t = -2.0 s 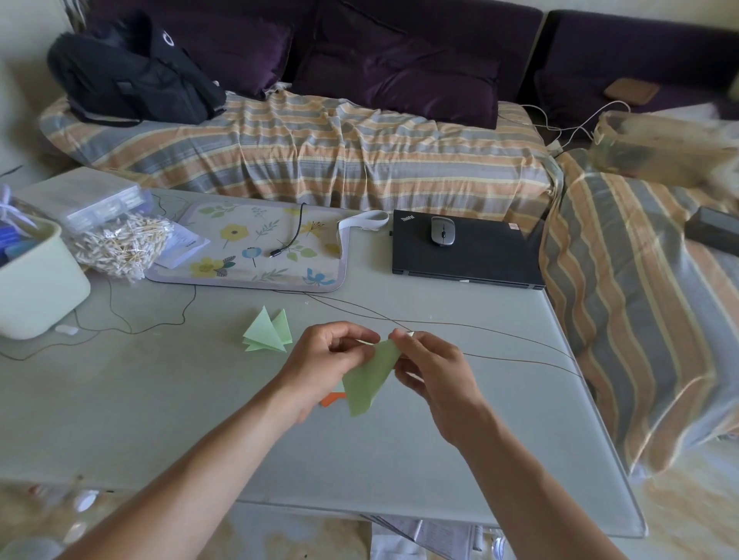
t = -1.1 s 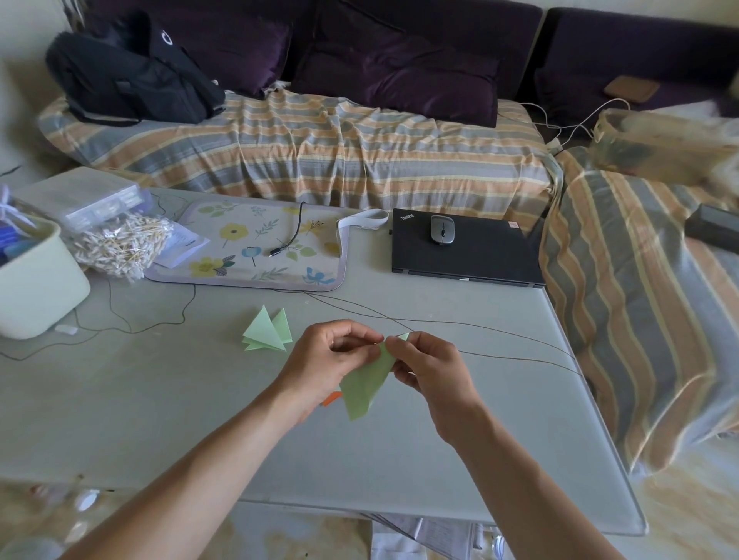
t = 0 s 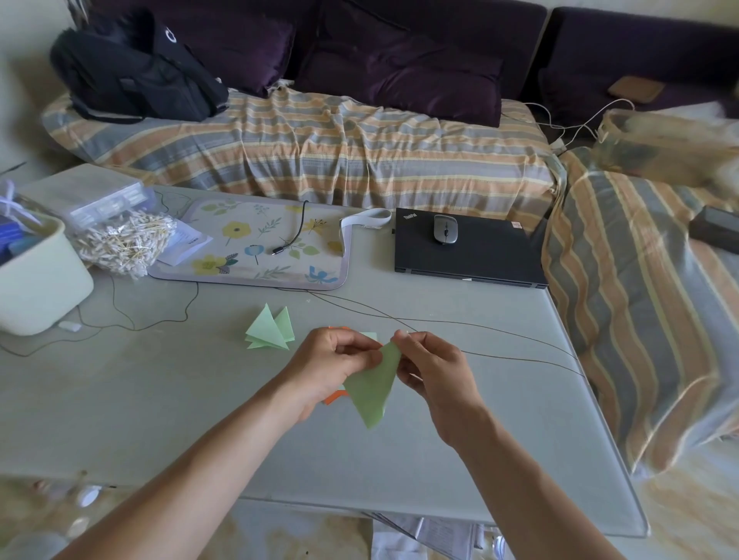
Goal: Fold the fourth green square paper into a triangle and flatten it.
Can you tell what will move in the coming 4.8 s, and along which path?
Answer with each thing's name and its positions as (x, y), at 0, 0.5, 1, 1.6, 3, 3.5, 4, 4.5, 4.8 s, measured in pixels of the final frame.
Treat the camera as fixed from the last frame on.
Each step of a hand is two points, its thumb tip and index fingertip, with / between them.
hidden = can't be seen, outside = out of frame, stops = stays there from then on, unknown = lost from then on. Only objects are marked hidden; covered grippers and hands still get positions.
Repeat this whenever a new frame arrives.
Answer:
green square paper: (373, 382) (375, 379) (378, 382) (377, 379) (368, 373) (408, 373) (384, 400) (380, 367) (376, 353)
left hand: (380, 354)/(381, 350) (378, 350)/(378, 348) (385, 356)/(387, 353) (379, 349)/(378, 350) (358, 330)/(359, 340) (374, 384)/(369, 384) (374, 358)/(374, 370) (365, 346)/(366, 352) (361, 340)/(358, 337)
right hand: (395, 335)/(394, 352) (385, 347)/(386, 354) (404, 336)/(401, 344) (393, 341)/(391, 350) (387, 360)/(384, 369) (416, 339)/(433, 332) (370, 362)/(391, 346) (387, 359)/(391, 354) (386, 361)/(388, 351)

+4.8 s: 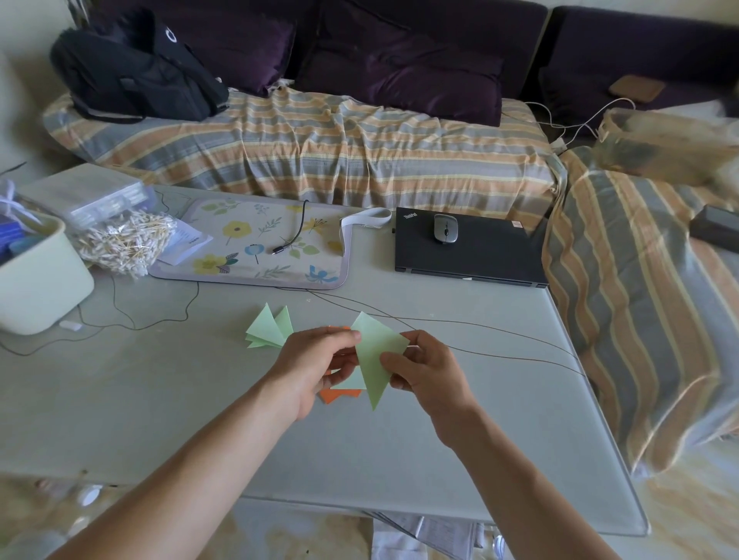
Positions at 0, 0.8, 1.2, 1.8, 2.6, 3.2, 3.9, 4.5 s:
green square paper: (376, 352) (380, 364) (382, 374) (384, 392) (377, 356) (371, 380) (381, 381) (362, 375)
left hand: (361, 338)/(358, 336) (364, 330)/(365, 339) (370, 343)/(370, 347) (374, 345)/(377, 354) (379, 359)/(378, 379) (368, 338)/(370, 347) (377, 349)/(379, 351) (360, 332)/(363, 345)
right hand: (386, 360)/(388, 350) (399, 359)/(378, 349) (399, 344)/(385, 346) (377, 351)/(379, 368) (393, 349)/(390, 362) (381, 355)/(379, 366) (387, 351)/(385, 359) (373, 364)/(371, 374)

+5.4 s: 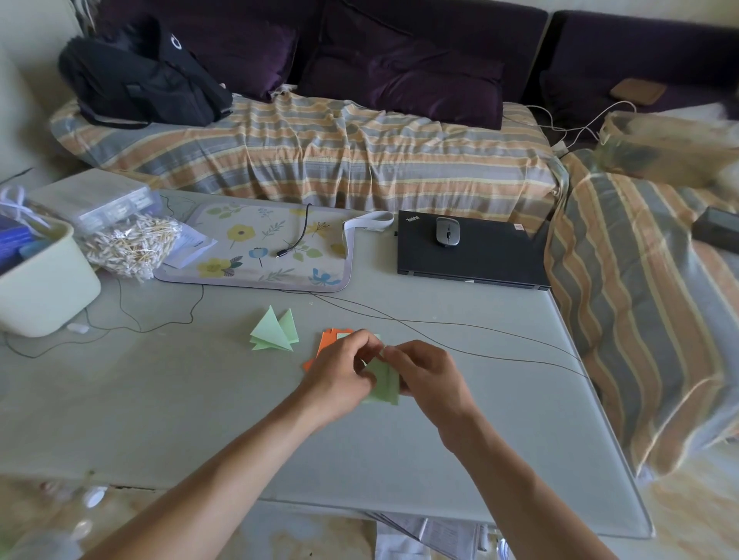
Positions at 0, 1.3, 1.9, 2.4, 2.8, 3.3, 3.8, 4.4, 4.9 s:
green square paper: (383, 381) (381, 399) (385, 388) (367, 379) (378, 394) (375, 400) (372, 392) (363, 380) (365, 367)
left hand: (370, 373)/(387, 361) (364, 360)/(379, 365) (373, 360)/(373, 360) (364, 340)/(363, 346) (374, 346)/(376, 354) (368, 352)/(374, 366) (357, 346)/(366, 359) (350, 335)/(356, 346) (363, 342)/(367, 350)
right hand: (386, 347)/(383, 363) (378, 360)/(378, 368) (392, 346)/(390, 359) (382, 367)/(380, 375) (383, 362)/(384, 375) (379, 361)/(378, 374) (380, 359)/(380, 373) (386, 365)/(381, 378) (395, 365)/(388, 375)

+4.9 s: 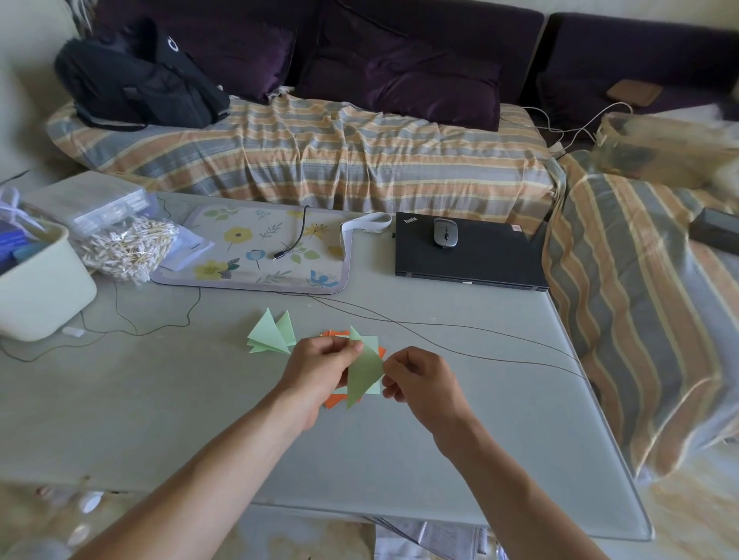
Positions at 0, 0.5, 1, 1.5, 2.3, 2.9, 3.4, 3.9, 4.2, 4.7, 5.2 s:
green square paper: (363, 369) (361, 394) (359, 400) (359, 394) (363, 391) (367, 393) (373, 386) (374, 392) (371, 384) (363, 376) (362, 370)
left hand: (361, 344)/(365, 353) (379, 372)/(372, 375) (371, 378)/(367, 384) (374, 376)/(367, 380) (375, 371)/(369, 379) (364, 377)/(370, 373) (361, 372)/(358, 369) (361, 374)/(370, 377) (352, 368)/(360, 370) (349, 355)/(350, 359) (356, 352)/(354, 360)

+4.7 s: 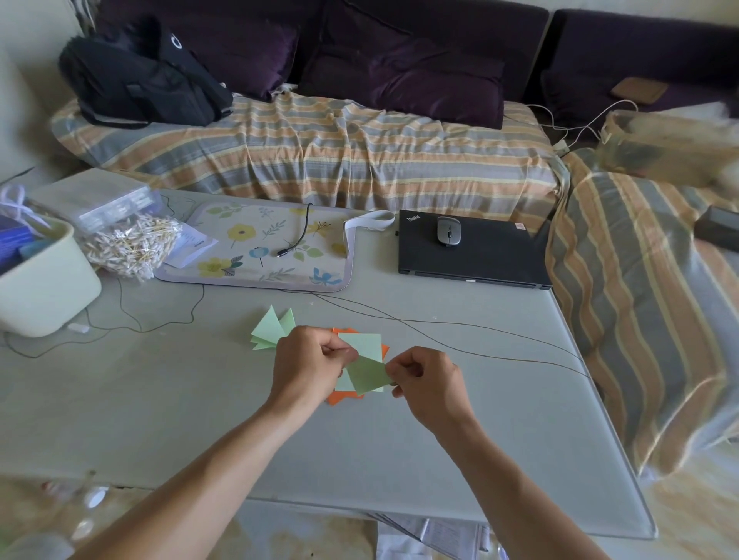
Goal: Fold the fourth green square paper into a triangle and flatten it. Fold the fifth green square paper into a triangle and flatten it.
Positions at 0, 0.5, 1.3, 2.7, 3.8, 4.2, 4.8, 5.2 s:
green square paper: (366, 373) (366, 368) (367, 384) (329, 358) (277, 331) stops
green square paper: (363, 350) (363, 350) (363, 350) (363, 350) (343, 355) (342, 359) (338, 375) (372, 374)
left hand: (353, 352)/(353, 356) (359, 349)/(358, 357) (362, 347)/(360, 359) (324, 335)/(322, 346) (275, 370)/(276, 371) (295, 374)/(303, 370) (337, 355)/(339, 357) (347, 363)/(354, 366)
right hand: (397, 369)/(392, 376) (395, 365)/(387, 369) (371, 355)/(373, 368) (362, 379)/(357, 376) (346, 360)/(361, 338) (346, 366)/(354, 339) (349, 371)/(360, 346) (397, 355)/(402, 351)

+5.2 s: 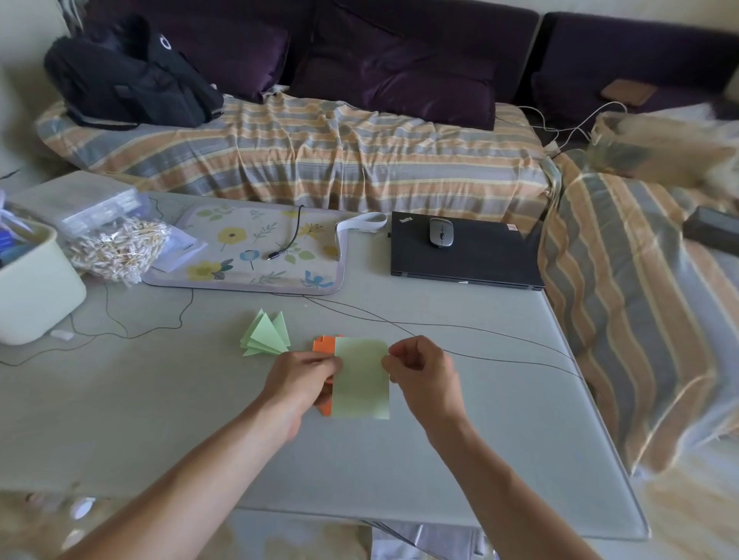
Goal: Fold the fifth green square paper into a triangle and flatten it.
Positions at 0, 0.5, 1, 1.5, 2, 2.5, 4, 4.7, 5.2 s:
green square paper: (361, 379) (369, 368) (360, 380) (352, 405) (346, 386) (345, 389) (341, 373) (349, 375) (350, 374)
left hand: (337, 367)/(345, 370) (347, 363)/(344, 347) (367, 335)/(358, 354) (361, 375)/(358, 376) (354, 383)/(348, 390) (351, 378)/(358, 365) (350, 350)/(358, 342) (357, 351)/(367, 343) (355, 351)/(367, 341)
right hand: (388, 359)/(393, 355) (393, 363)/(395, 362) (377, 377)/(376, 367) (386, 380)/(360, 355) (373, 385)/(372, 388) (377, 373)/(380, 381) (373, 353)/(374, 354) (377, 348)/(371, 358) (379, 343)/(378, 356)

